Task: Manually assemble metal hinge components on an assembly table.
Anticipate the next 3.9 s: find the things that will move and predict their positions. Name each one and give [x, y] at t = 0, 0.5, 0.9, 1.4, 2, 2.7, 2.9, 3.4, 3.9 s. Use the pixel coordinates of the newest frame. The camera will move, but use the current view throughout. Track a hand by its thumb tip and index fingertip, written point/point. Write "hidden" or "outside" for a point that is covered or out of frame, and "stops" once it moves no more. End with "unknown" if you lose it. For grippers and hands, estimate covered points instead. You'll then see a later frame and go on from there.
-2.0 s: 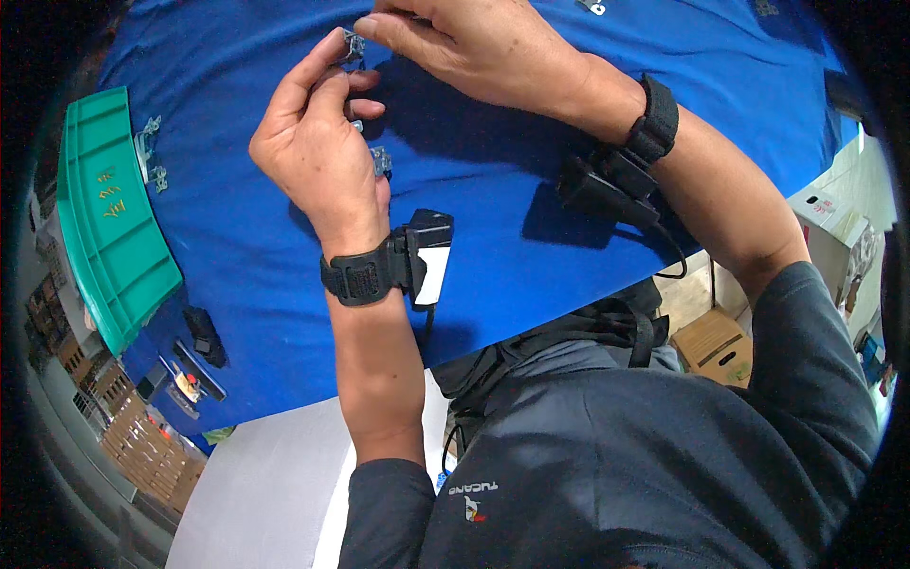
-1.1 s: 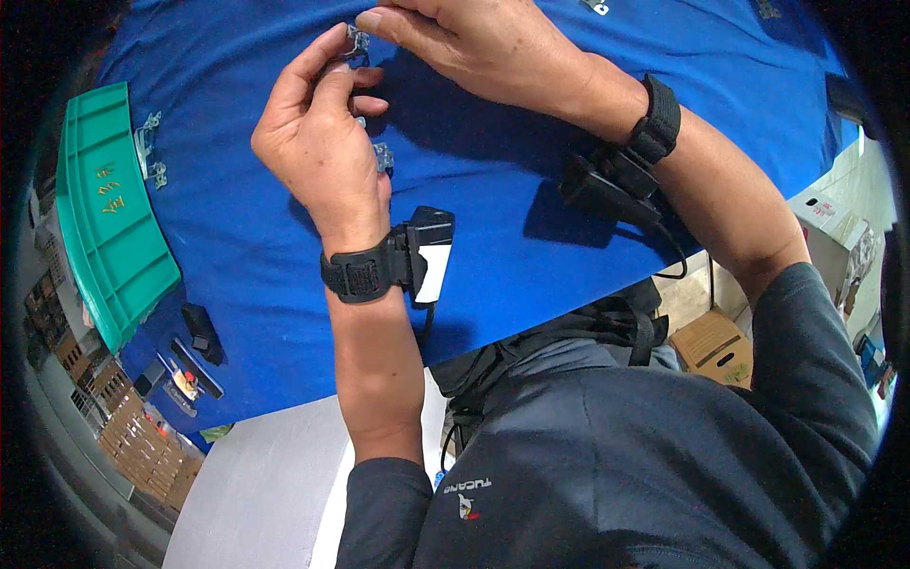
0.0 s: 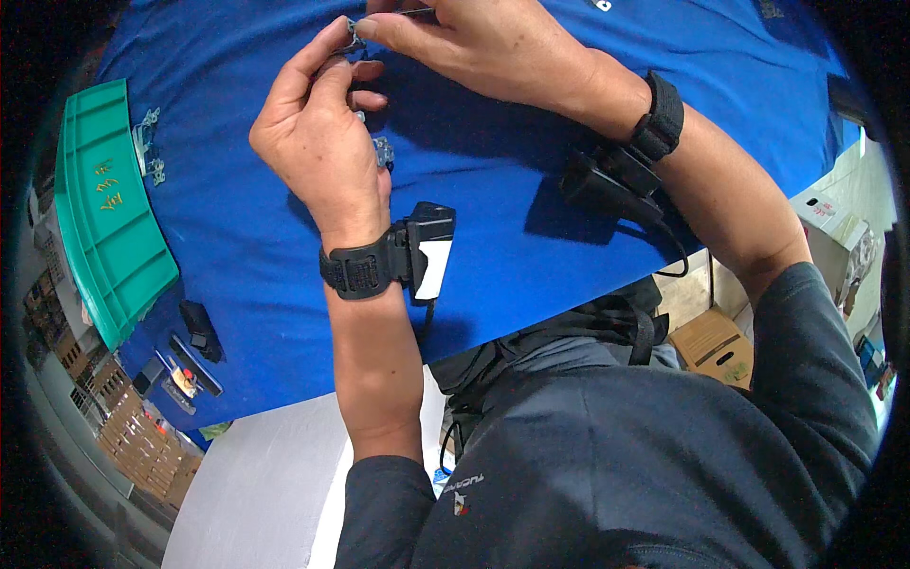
silver metal hinge bracket: [361, 102] [362, 102] [363, 101] [362, 102] [363, 101] [352, 71] [329, 30] [340, 61] [354, 105]
thin metal pick tool: [409, 13] [404, 11] [408, 12] [413, 7] [406, 4] outside outside [417, 22] [408, 6]
left hand: [345, 59]/[340, 27] [342, 59]/[337, 27] [342, 58]/[336, 26] [342, 58]/[336, 25] [342, 58]/[340, 24] [246, 58]/[321, 22] [223, 84]/[295, 11] [258, 45]/[266, 14] [323, 41]/[334, 27]
right hand: [375, 16]/[406, 11] [380, 18]/[401, 3] [374, 13]/[408, 7] [383, 20]/[415, 10] [383, 10]/[412, 4] outside outside [380, 31]/[389, 33] [395, 22]/[405, 4]

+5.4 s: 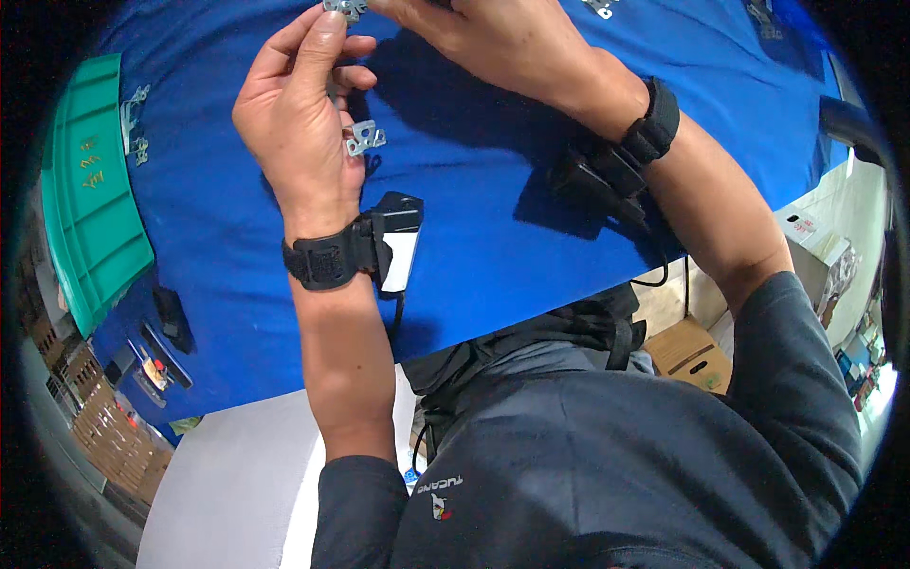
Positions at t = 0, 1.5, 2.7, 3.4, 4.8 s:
silver metal hinge bracket: [341, 88] [351, 99] [349, 105] stops

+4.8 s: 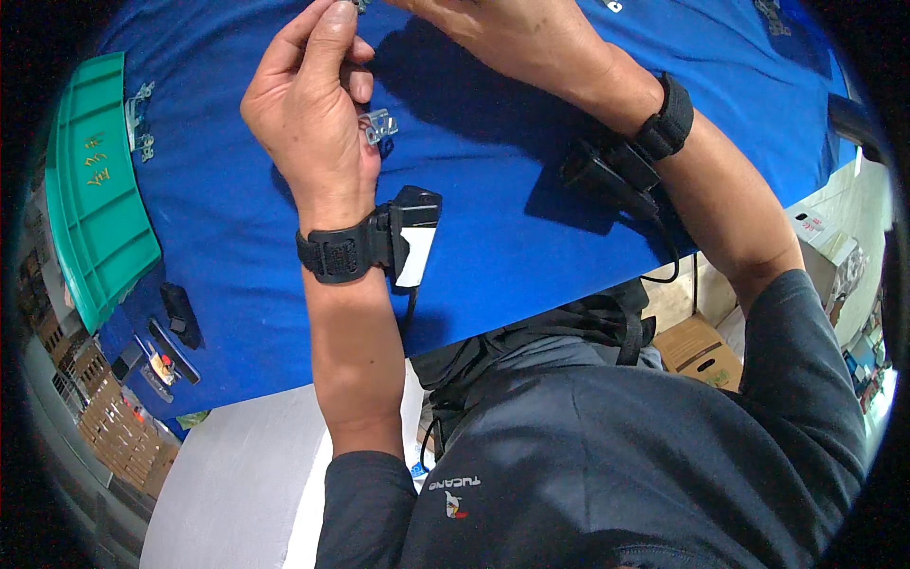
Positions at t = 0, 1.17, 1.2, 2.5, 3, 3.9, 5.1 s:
silver metal hinge bracket: [358, 102] [356, 85] [356, 86] [349, 101] [365, 115] [379, 127] [375, 125]
left hand: [341, 10]/outside [344, 15]/[344, 5] [343, 19]/[343, 8] [344, 21]/[342, 12] [359, 19]/[349, 5] [370, 6]/outside [368, 10]/outside
right hand: outside outside outside [397, 8]/[430, 2] outside/[453, 7] outside outside

